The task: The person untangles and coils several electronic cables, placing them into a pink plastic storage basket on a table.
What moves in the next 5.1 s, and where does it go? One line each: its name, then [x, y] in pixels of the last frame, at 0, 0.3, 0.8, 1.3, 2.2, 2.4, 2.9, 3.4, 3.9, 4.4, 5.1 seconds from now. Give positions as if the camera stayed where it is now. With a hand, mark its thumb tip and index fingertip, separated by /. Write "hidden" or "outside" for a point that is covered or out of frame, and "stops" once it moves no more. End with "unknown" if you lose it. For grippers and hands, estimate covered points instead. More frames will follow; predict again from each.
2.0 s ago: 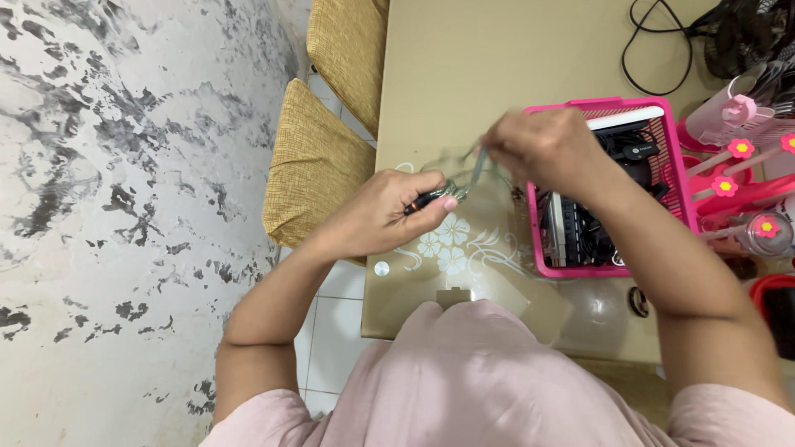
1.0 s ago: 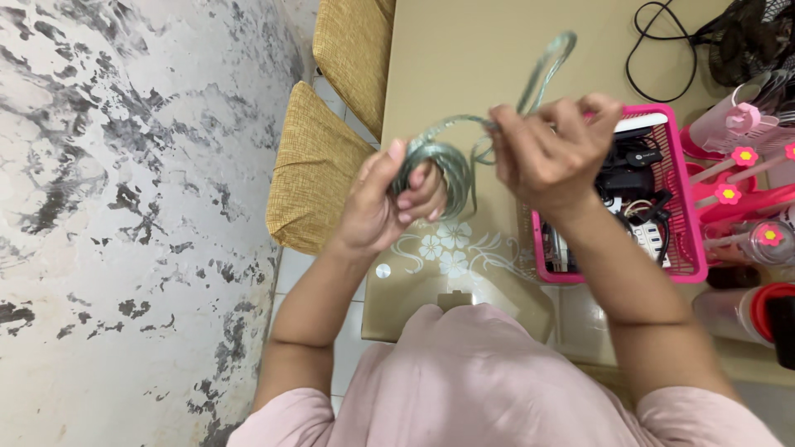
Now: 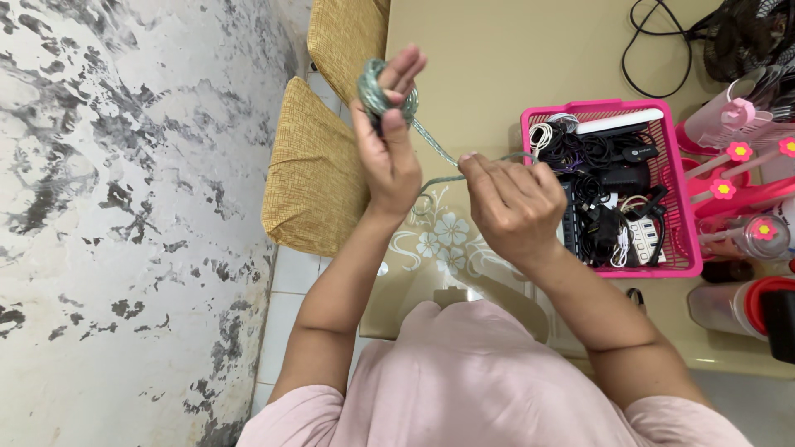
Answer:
green braided cable: [383, 92] [453, 107] [476, 181] [456, 157] [376, 70] [392, 78] [455, 135] [474, 174] [485, 208] [449, 177] [440, 171]
left hand: [396, 110]/[404, 101] [467, 126]/[450, 116] [473, 185]/[473, 198] [407, 142]/[422, 166] [358, 89]/[383, 66] [420, 97]/[415, 75] [467, 157]/[469, 126] [484, 197]/[467, 187] [474, 207]/[481, 219] [410, 159]/[428, 187] [392, 165]/[415, 186]
right hand: [473, 164]/[467, 156] [475, 174]/[494, 166] [508, 158]/[511, 145] [511, 176]/[494, 182] [469, 152]/[471, 146] [469, 170]/[472, 152] [496, 174]/[491, 158] [507, 161]/[525, 153] [489, 167]/[496, 191] [476, 161]/[482, 149] [489, 172]/[493, 162]

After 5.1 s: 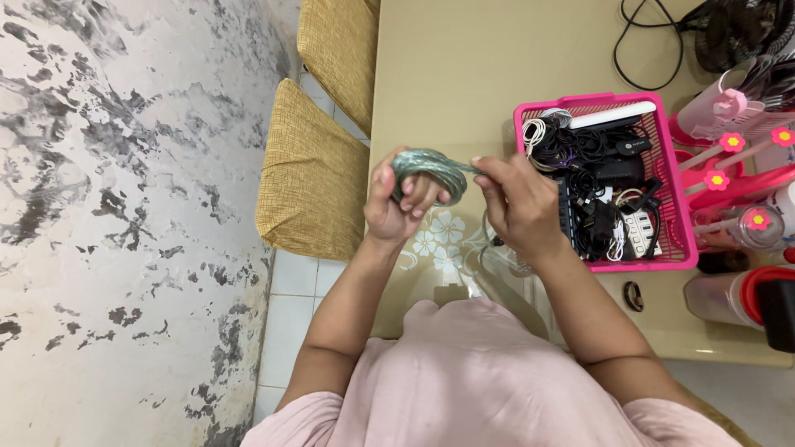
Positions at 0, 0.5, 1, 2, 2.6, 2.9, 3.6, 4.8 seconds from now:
green braided cable: [430, 171] [414, 129] [409, 121] [465, 162] [460, 201] [438, 166] [397, 111] [454, 166]
left hand: [382, 166]/[406, 187] [358, 140]/[397, 146] [410, 152]/[417, 130] [479, 196]/[461, 172] [448, 202]/[452, 214] [390, 159]/[422, 184] [410, 137]/[414, 117] [472, 201]/[461, 177]
right hand: [479, 171]/[483, 161] [471, 168]/[470, 135] [454, 175]/[444, 185] [490, 185]/[513, 172] [490, 185]/[481, 191] [477, 177]/[470, 157] [461, 188]/[453, 182] [469, 204]/[498, 192]

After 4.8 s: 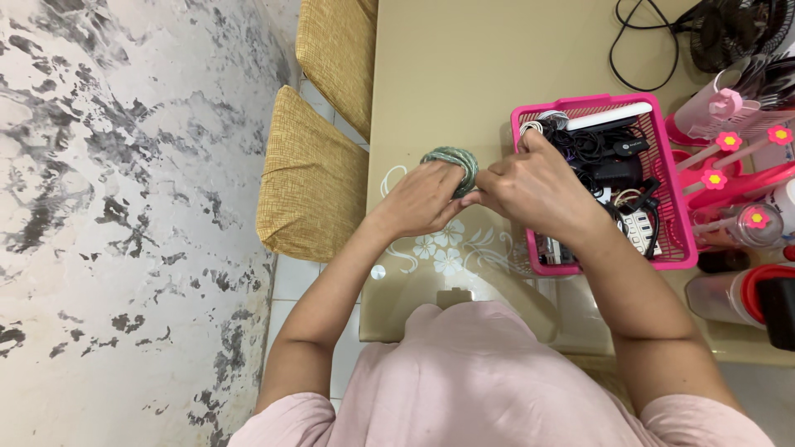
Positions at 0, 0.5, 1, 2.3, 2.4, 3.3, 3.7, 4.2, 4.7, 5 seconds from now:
green braided cable: [453, 166] [469, 193] [415, 121] [445, 141] [450, 148] [431, 153] [436, 142] [463, 170] [446, 168] [483, 214]
left hand: [472, 201]/[460, 178] [451, 205]/[472, 206] [372, 133]/[407, 136] [423, 158]/[449, 146] [431, 164]/[451, 152] [388, 142]/[418, 159] [404, 137]/[431, 128] [435, 154]/[460, 165] [410, 151]/[432, 171] [475, 200]/[482, 214]
right hand: [469, 204]/[498, 191] [492, 163]/[497, 183] [470, 177]/[461, 153] [472, 199]/[486, 194] [482, 189]/[491, 184] [490, 185]/[495, 178] [504, 180]/[505, 174] [527, 167]/[529, 150] [496, 188]/[525, 157] [520, 244]/[474, 158]

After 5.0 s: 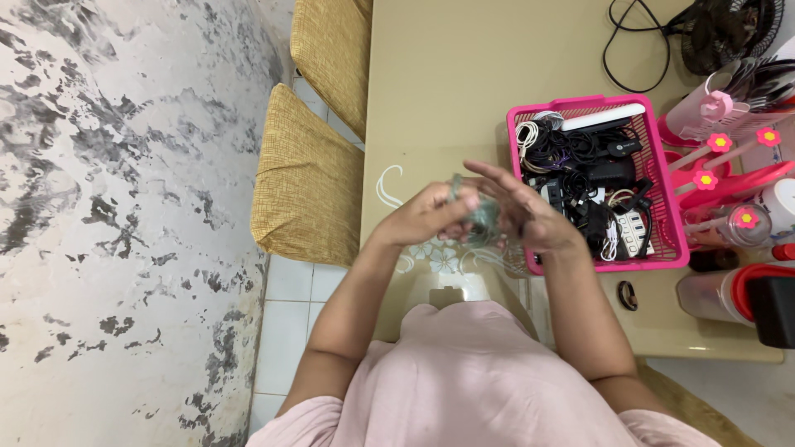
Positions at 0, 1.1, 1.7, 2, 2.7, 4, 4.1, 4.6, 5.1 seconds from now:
green braided cable: [478, 215] [495, 201] [490, 200] [489, 204] [427, 136] [467, 161] [475, 162] [499, 196] [485, 191]
left hand: [471, 200]/[477, 214] [479, 208]/[485, 198] [476, 200]/[486, 216] [481, 202]/[492, 218] [388, 128]/[408, 151] [459, 171]/[465, 187] [472, 180]/[479, 188] [483, 211]/[491, 220] [442, 160]/[452, 196]
right hand: [514, 245]/[469, 159] [495, 199]/[508, 177] [510, 199]/[492, 168] [500, 166]/[486, 182] [499, 198]/[496, 177] [492, 182]/[483, 169] [488, 176]/[495, 174] [492, 202]/[523, 141] [516, 204]/[513, 162]

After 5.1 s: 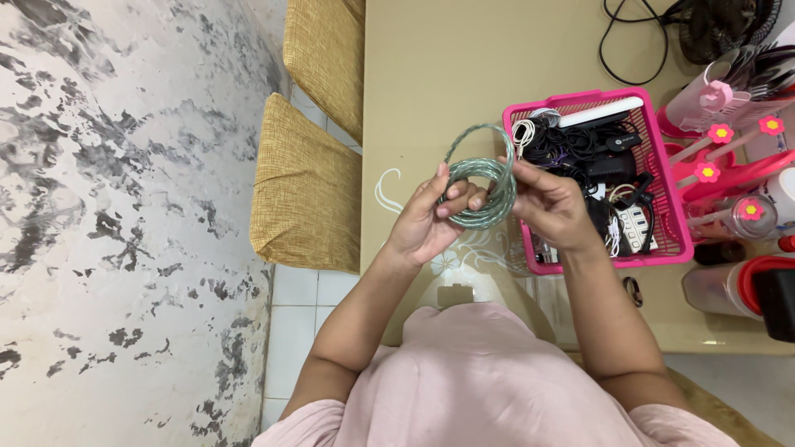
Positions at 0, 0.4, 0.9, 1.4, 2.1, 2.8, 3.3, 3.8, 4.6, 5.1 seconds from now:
green braided cable: [479, 191] [457, 175] [471, 189] [451, 178] [467, 172] [468, 164] [480, 168] [499, 172] [526, 189] [551, 143]
left hand: [434, 162]/[446, 198] [413, 150]/[429, 183] [437, 155]/[440, 193] [415, 148]/[423, 184] [447, 193]/[463, 173] [445, 179]/[457, 164] [448, 171]/[468, 156] [482, 170]/[493, 172] [507, 169]/[518, 180] [533, 123]/[541, 137]
right hand: [512, 202]/[506, 160] [541, 181]/[540, 167] [534, 195]/[523, 173] [495, 199]/[486, 199] [489, 179]/[485, 174] [473, 186]/[478, 178] [478, 179]/[482, 169] [492, 175]/[497, 149] [523, 190]/[537, 171] [567, 153]/[573, 129]

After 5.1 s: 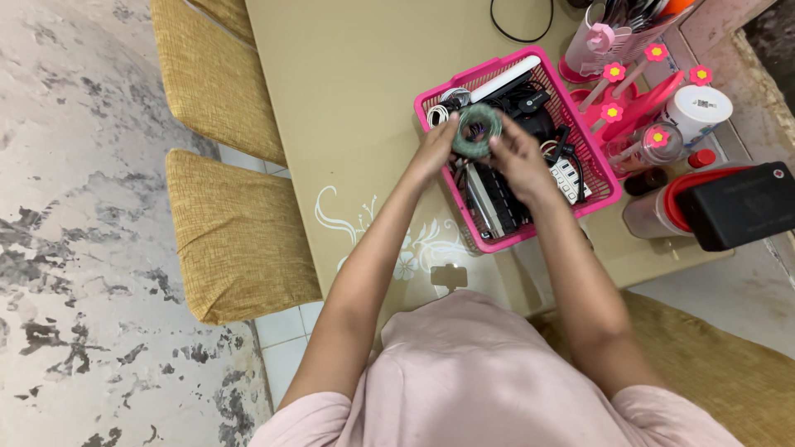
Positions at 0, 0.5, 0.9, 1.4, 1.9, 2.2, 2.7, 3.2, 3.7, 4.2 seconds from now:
green braided cable: [476, 130] [508, 86] [482, 99] stops
yellow fabric-covered chair: [240, 238] [240, 238] [240, 238] [240, 238] [240, 238] [240, 238] [240, 238] [223, 211] [240, 246] [239, 237]
left hand: [453, 115]/[467, 124] [444, 112]/[442, 113] [471, 122]/[469, 89] [478, 139]/[473, 99] [476, 139]/[474, 98] [466, 128]/[451, 86] [224, 182]/[157, 168] [186, 238]/[147, 234] [260, 290]/[244, 286] [245, 293]/[203, 326]
right hand: [492, 138]/[492, 112] [522, 92]/[521, 73] [492, 97]/[491, 85] [490, 102]/[493, 77] [481, 106]/[497, 75] [489, 103]/[508, 71] [542, 106]/[558, 74] [367, 191]/[362, 146] [218, 243]/[159, 255] [390, 184]/[385, 149]

